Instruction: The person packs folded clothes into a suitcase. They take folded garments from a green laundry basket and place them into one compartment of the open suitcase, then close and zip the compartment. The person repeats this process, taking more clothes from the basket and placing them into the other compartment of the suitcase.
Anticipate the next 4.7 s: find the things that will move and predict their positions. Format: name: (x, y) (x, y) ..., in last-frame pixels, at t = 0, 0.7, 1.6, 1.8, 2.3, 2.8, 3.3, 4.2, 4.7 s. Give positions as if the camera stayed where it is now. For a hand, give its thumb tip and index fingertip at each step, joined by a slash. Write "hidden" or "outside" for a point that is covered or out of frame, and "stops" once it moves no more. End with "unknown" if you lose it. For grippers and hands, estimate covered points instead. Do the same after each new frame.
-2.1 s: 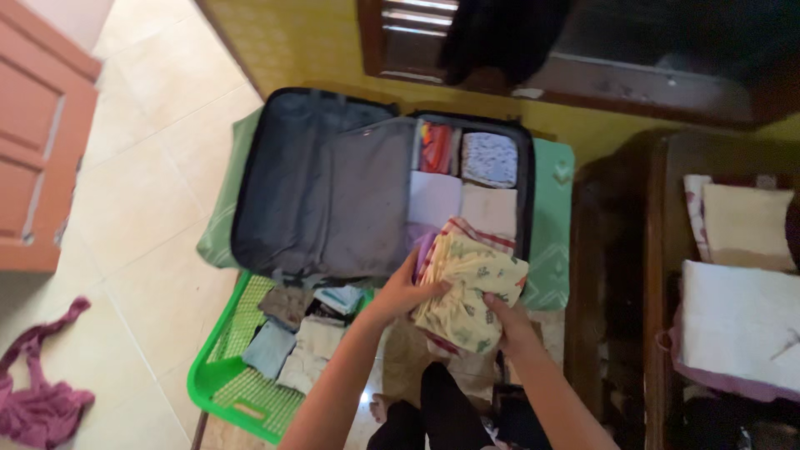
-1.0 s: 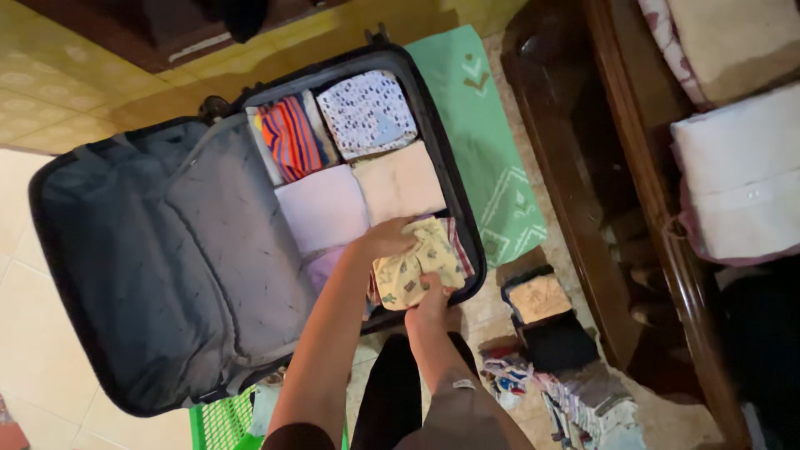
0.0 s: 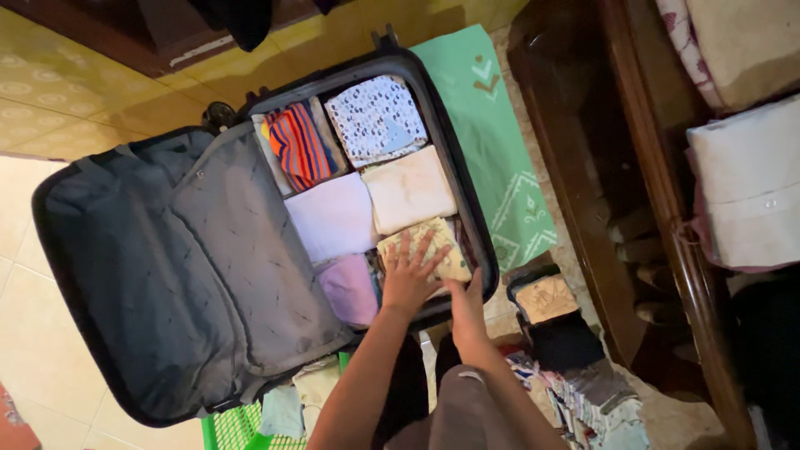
stack of folded clothes topped by yellow printed shorts: (424, 256) (425, 258) (422, 257) (416, 259) (418, 260) (449, 279) stops
left hand: (445, 285)/(448, 245) (446, 287)/(448, 243) (446, 274)/(452, 234) (452, 232)/(447, 197) (450, 227)/(438, 198) (408, 163)/(399, 117) (392, 171)/(410, 133) (427, 202)/(408, 158) (444, 301)/(408, 235)
right hand: (452, 285)/(472, 273) (471, 235)/(472, 232) (464, 233)/(479, 239) (462, 230)/(474, 231) (462, 230)/(471, 231) (434, 194)/(428, 174) (428, 168)/(425, 161) (431, 212)/(437, 162) (471, 293)/(502, 206)

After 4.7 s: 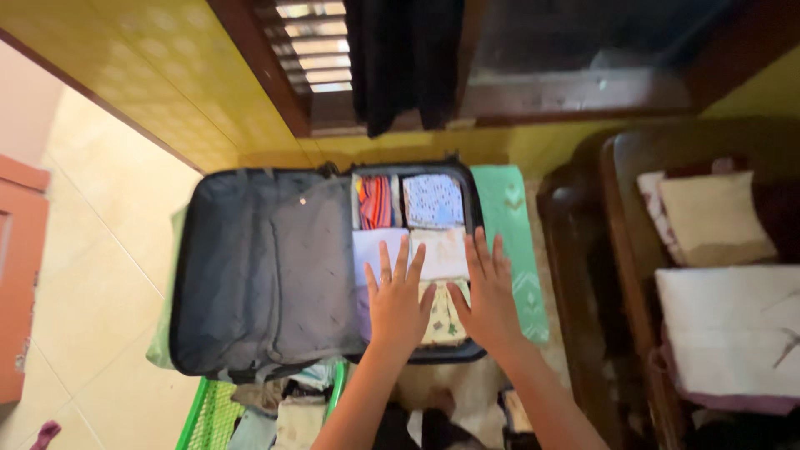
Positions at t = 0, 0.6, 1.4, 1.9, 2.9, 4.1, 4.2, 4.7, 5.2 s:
folded clothes topped by light blue shirt: (254, 432) (254, 432) (254, 432) (254, 432) (254, 432) outside stops
left hand: (433, 288)/(421, 246) (363, 442)/(311, 392) outside outside outside outside outside outside outside
right hand: (448, 285)/(470, 238) (409, 395)/(411, 322) outside outside outside outside outside stops

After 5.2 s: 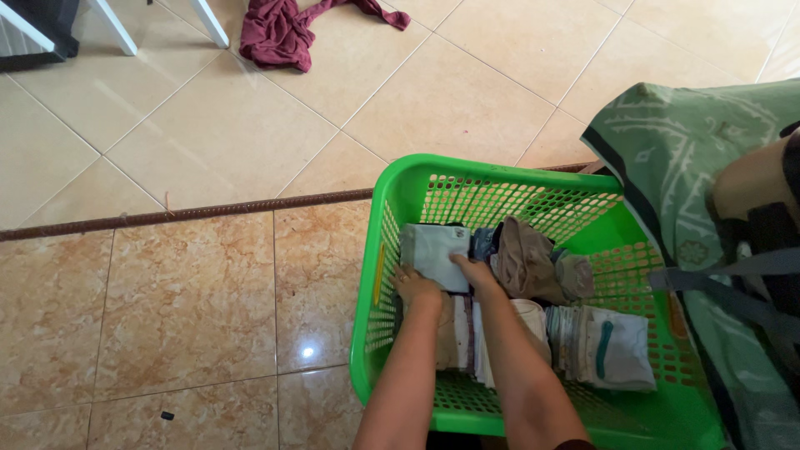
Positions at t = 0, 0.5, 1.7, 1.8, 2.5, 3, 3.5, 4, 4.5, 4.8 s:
folded clothes topped by light blue shirt: (435, 255) (431, 254) (469, 229) (472, 225) (567, 318) outside outside outside outside outside
folded dark green clothes: hidden hidden (452, 271) (455, 269) (492, 378) outside outside outside outside outside
left hand: (433, 295)/(415, 270) (435, 288)/(416, 271) (413, 270)/(429, 251) (412, 268)/(430, 249) (465, 284)/(511, 258) outside outside outside unknown
right hand: (450, 255)/(458, 260) (437, 262)/(450, 251) (496, 234)/(484, 239) (501, 232)/(489, 239) (620, 347)/(605, 307) outside outside outside outside outside

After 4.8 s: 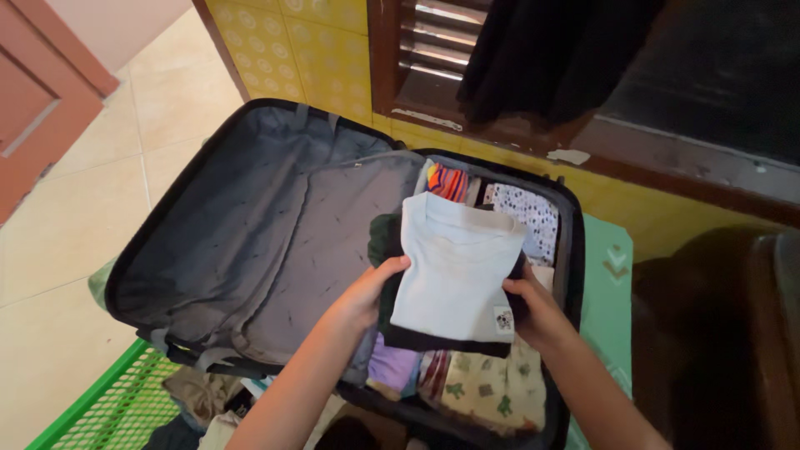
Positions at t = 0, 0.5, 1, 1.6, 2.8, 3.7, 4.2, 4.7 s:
folded clothes topped by light blue shirt: (456, 271) (474, 241) (443, 232) (444, 234) (448, 200) (526, 244) (522, 240) (518, 243)
folded dark green clothes: (386, 244) (417, 219) (399, 206) (399, 207) (410, 226) stops
left hand: (407, 258)/(424, 254) (432, 225)/(450, 242) (410, 210)/(398, 203) (419, 218)/(404, 191) (386, 195)/(381, 171) (492, 247)/(494, 251) (514, 266)/(507, 205) (527, 260)/(536, 215)
right hand: (507, 284)/(504, 246) (510, 259)/(516, 231) (477, 241)/(484, 225) (468, 236)/(480, 223) (437, 246)/(427, 205) (560, 240)/(566, 226) (540, 260)/(564, 242) (556, 266)/(556, 253)

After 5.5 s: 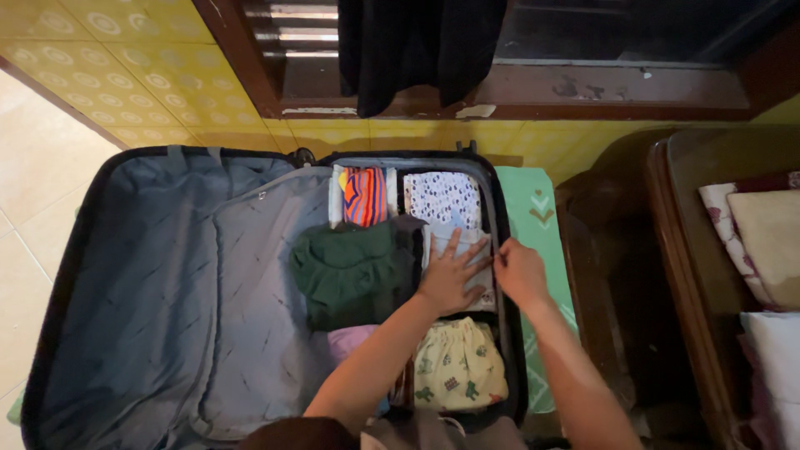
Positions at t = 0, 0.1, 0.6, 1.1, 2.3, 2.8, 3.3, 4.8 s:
folded dark green clothes: (351, 274) (351, 274) (361, 279) (366, 275) (361, 287) stops
left hand: (482, 291)/(489, 257) (482, 290)/(487, 251) (398, 266)/(392, 232) (390, 275)/(397, 243) outside outside outside outside
right hand: (497, 256)/(503, 256) (490, 259)/(496, 256) (419, 264)/(410, 237) (389, 264)/(392, 226) outside outside outside outside

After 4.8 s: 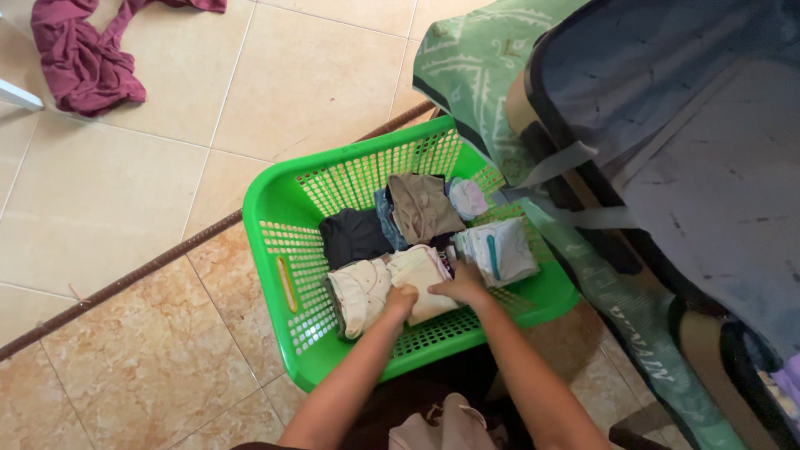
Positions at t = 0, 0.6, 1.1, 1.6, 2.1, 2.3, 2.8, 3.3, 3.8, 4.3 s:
stack of folded cream and pink clothes: (420, 281) (419, 285) (441, 274) (517, 286) outside outside outside outside outside outside
left hand: (419, 291)/(405, 280) (410, 282)/(411, 285) (382, 264)/(398, 275) (493, 287)/(490, 267) outside outside outside outside outside outside
right hand: (431, 293)/(450, 264) (428, 287)/(426, 281) (467, 265)/(448, 266) (549, 283)/(553, 245) outside outside outside outside outside outside

